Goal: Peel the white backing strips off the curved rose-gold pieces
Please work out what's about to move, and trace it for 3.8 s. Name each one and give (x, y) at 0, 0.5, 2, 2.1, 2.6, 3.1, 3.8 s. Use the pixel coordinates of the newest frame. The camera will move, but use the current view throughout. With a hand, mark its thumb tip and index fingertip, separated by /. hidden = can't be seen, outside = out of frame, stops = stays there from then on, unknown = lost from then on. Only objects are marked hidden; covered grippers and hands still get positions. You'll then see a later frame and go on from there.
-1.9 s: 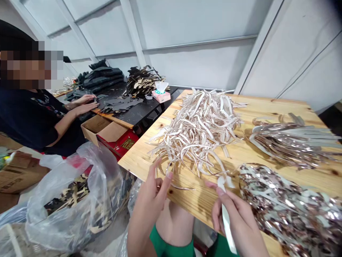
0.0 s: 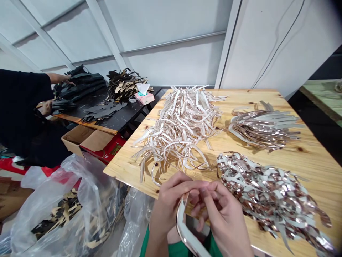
curved rose-gold piece with white backing: (183, 228) (184, 220) (202, 194) (204, 196) (200, 194) (197, 200) (189, 209)
left hand: (196, 193)/(207, 181) (189, 182)/(199, 177) (193, 203)/(198, 212) (192, 202)/(200, 211) (187, 191)/(195, 211) (187, 183)/(185, 206) (193, 184)/(185, 202)
right hand: (198, 184)/(199, 196) (194, 186)/(195, 196) (195, 209)/(190, 220) (195, 212)/(191, 223) (203, 218)/(201, 232) (216, 236)/(211, 246) (231, 246)/outside

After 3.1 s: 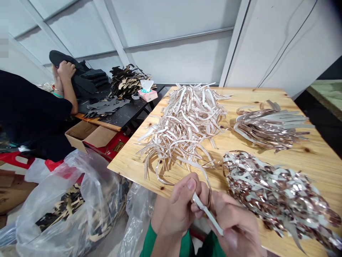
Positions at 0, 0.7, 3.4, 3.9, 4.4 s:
curved rose-gold piece with white backing: (205, 196) (198, 205) (204, 214) (202, 208) (189, 201)
left hand: (195, 180)/(193, 202) (203, 181)/(192, 198) (197, 176)/(186, 204) (212, 186)/(190, 215) (185, 175)/(187, 202)
right hand: (228, 232)/(220, 242) (244, 242)/(238, 256) unknown

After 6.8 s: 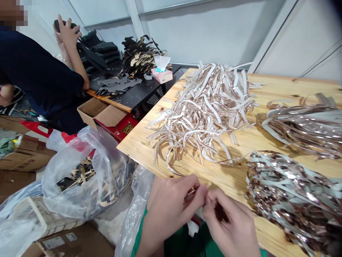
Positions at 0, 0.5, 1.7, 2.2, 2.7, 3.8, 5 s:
curved rose-gold piece with white backing: (206, 190) (208, 207) (200, 181) hidden hidden hidden hidden
curved rose-gold piece with white backing: hidden hidden hidden hidden hidden (205, 208) (189, 190)
left hand: (205, 188)/(195, 202) (212, 195)/(203, 212) (183, 178)/(188, 195) (214, 150)/(213, 152) (218, 153)/(223, 154) (218, 180)/(241, 181) (208, 162)/(226, 174)
right hand: (205, 197)/(210, 215) (217, 199)/(215, 222) unknown

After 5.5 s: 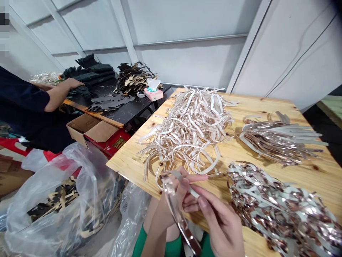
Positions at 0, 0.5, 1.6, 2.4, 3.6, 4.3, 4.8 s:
curved rose-gold piece with white backing: (176, 211) (185, 207) (206, 220) (187, 219) (207, 201) (202, 204) (200, 201)
left hand: (187, 179)/(200, 186) (187, 182)/(202, 189) (196, 194)/(210, 184) (190, 187)/(206, 191) (211, 224)/(203, 226) (198, 209)/(199, 228) (193, 207)/(192, 224)

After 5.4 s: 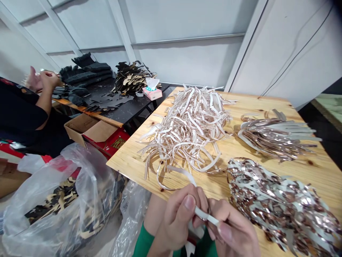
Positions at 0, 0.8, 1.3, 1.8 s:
left hand: (193, 198)/(194, 219) (204, 202)/(201, 220) (200, 198)/(203, 218) (197, 198)/(202, 221)
right hand: (220, 224)/(216, 242) (217, 215)/(216, 236) (221, 217)/(217, 240) (221, 220)/(217, 235)

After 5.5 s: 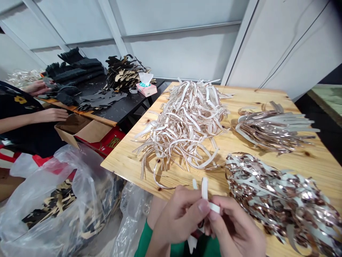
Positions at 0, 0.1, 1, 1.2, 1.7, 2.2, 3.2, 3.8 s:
curved rose-gold piece with white backing: (205, 200) (205, 197) (204, 193) (204, 192) (202, 194) (199, 191) (197, 191) (199, 188)
left hand: (206, 202)/(200, 226) (211, 200)/(200, 227) (209, 194)/(201, 219) (210, 196)/(200, 219) (205, 193)/(203, 213) (202, 190)/(198, 214) (204, 190)/(199, 214) (206, 188)/(199, 211)

